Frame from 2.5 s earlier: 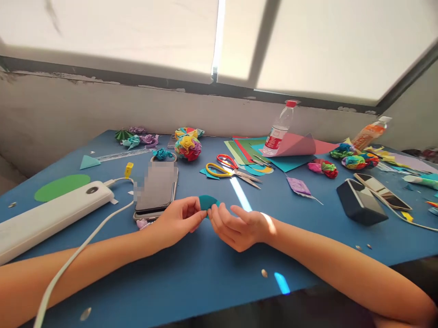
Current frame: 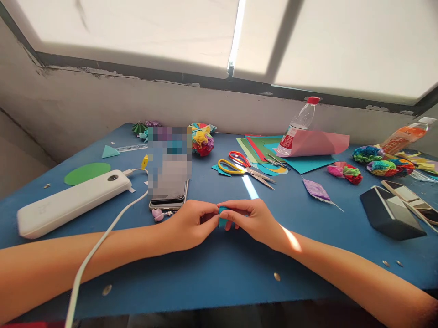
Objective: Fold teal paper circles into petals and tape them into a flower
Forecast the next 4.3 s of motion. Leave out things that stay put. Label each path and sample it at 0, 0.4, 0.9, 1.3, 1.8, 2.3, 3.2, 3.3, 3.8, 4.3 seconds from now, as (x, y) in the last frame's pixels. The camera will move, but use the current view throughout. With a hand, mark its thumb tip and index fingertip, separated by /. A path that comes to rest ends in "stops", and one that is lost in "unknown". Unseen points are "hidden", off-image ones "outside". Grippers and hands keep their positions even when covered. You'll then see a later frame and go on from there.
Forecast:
dark teal folded paper petal: (223, 217) (223, 215) (221, 213) (222, 213) (224, 210) (224, 212) (224, 211) (225, 212) (225, 208) (222, 206)
left hand: (219, 217)/(220, 230) (218, 217)/(215, 231) (221, 209)/(214, 224) (221, 209)/(212, 224) (222, 208)/(218, 219) (220, 211)/(219, 220) (217, 219)/(212, 227) (218, 219)/(215, 227) (217, 214)/(221, 215) (221, 212)/(224, 211)
right hand: (222, 213)/(215, 214) (222, 218)/(217, 209) (221, 209)/(224, 216) (222, 208)/(225, 214) (224, 208)/(225, 211) (226, 206)/(227, 208) (227, 212)/(232, 210) (228, 214)/(232, 210) (228, 210)/(232, 210) (231, 209)/(225, 208)

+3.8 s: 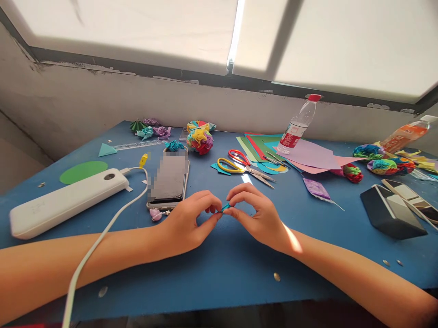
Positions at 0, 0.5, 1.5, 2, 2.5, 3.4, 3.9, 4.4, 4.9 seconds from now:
dark teal folded paper petal: (224, 208) (221, 205) (221, 203) (222, 201) (227, 203) (220, 220) (227, 219) stops
left hand: (216, 214)/(220, 215) (220, 211)/(223, 210) (222, 200)/(218, 215) (219, 196)/(216, 211) (226, 209)/(224, 218) (223, 204)/(215, 220) (222, 227)/(216, 235) (220, 221)/(212, 238) (215, 226)/(215, 239)
right hand: (227, 210)/(231, 210) (230, 209)/(224, 208) (224, 216)/(220, 196) (225, 211)/(222, 193) (226, 202)/(223, 188) (222, 209)/(223, 210) (223, 207)/(223, 217) (223, 213)/(222, 217) (223, 228)/(223, 227)

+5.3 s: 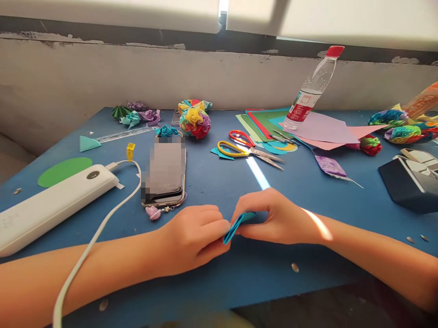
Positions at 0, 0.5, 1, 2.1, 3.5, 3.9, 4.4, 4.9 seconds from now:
dark teal folded paper petal: (237, 226) (242, 235) (239, 221) (242, 225) (228, 198) (229, 202) (230, 201) (233, 200)
left hand: (228, 233)/(228, 243) (232, 244)/(225, 255) (228, 230)/(225, 246) (234, 218)/(229, 247) (223, 199)/(215, 209) (229, 210)/(223, 222) (229, 207)/(225, 224) (227, 212)/(229, 222)
right hand: (241, 229)/(233, 230) (246, 236)/(244, 237) (281, 183)/(276, 180) (242, 215)/(252, 231) (249, 194)/(237, 182) (240, 205)/(237, 206) (237, 200)/(236, 203) (232, 208)/(231, 203)

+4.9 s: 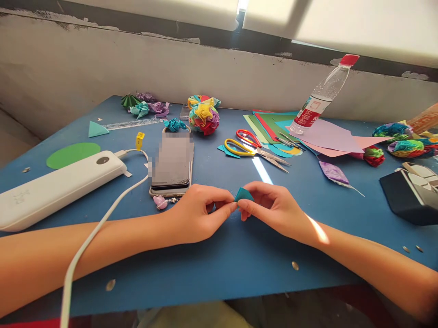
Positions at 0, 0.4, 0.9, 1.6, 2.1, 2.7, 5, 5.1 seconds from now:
dark teal folded paper petal: (243, 195) (242, 204) (245, 225) (242, 173) stops
left hand: (234, 207)/(235, 217) (229, 213)/(229, 223) (225, 223)/(228, 231) (234, 233)/(237, 228) (230, 239)/(234, 233) (222, 237)/(231, 233) (215, 233)/(231, 230) (212, 233)/(226, 230)
right hand: (240, 204)/(238, 199) (240, 213)/(237, 217) (248, 219)/(251, 230) (245, 175)/(246, 173) (271, 140)/(272, 143) (274, 150)/(282, 150) (240, 201)/(229, 200) (238, 199)/(229, 180)

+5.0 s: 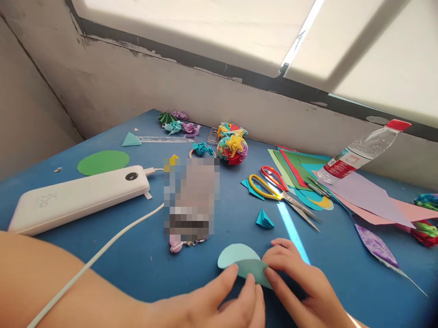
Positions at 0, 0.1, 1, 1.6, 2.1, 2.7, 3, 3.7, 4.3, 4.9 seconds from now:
left hand: (237, 311)/(256, 307) (233, 308)/(248, 304) outside/(247, 316) (238, 311)/(245, 292) (235, 311)/(240, 291) (237, 315)/(241, 288) (237, 318)/(242, 284) (236, 320)/(240, 287) (233, 323)/(240, 292) (235, 327)/(244, 296)
right hand: (274, 270)/(261, 265) (270, 264)/(263, 235) (258, 277)/(253, 263) (260, 277)/(255, 264) (261, 301)/(248, 274) (264, 265)/(260, 275) (258, 269)/(245, 267) (280, 274)/(272, 266) (271, 287)/(255, 273) (284, 294)/(256, 275)

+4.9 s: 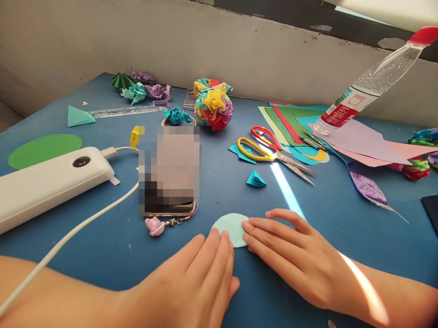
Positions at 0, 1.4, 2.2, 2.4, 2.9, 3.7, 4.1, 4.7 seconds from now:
light teal paper circle: (232, 229) (239, 246) (251, 264) (250, 264) (245, 230) (242, 228) (245, 234) (243, 241)
left hand: (228, 294)/(236, 264) (227, 282)/(240, 259) (259, 258)/(238, 263) (252, 255)/(236, 262) (241, 228)/(231, 229) (243, 282)/(271, 232) (239, 230)/(246, 210) (235, 231)/(244, 220)
right hand: (277, 258)/(247, 242) (279, 292)/(248, 259) (276, 269)/(251, 264) (273, 282)/(251, 284) (281, 269)/(280, 251) (233, 251)/(246, 243) (266, 253)/(261, 271) (264, 234)/(243, 235)

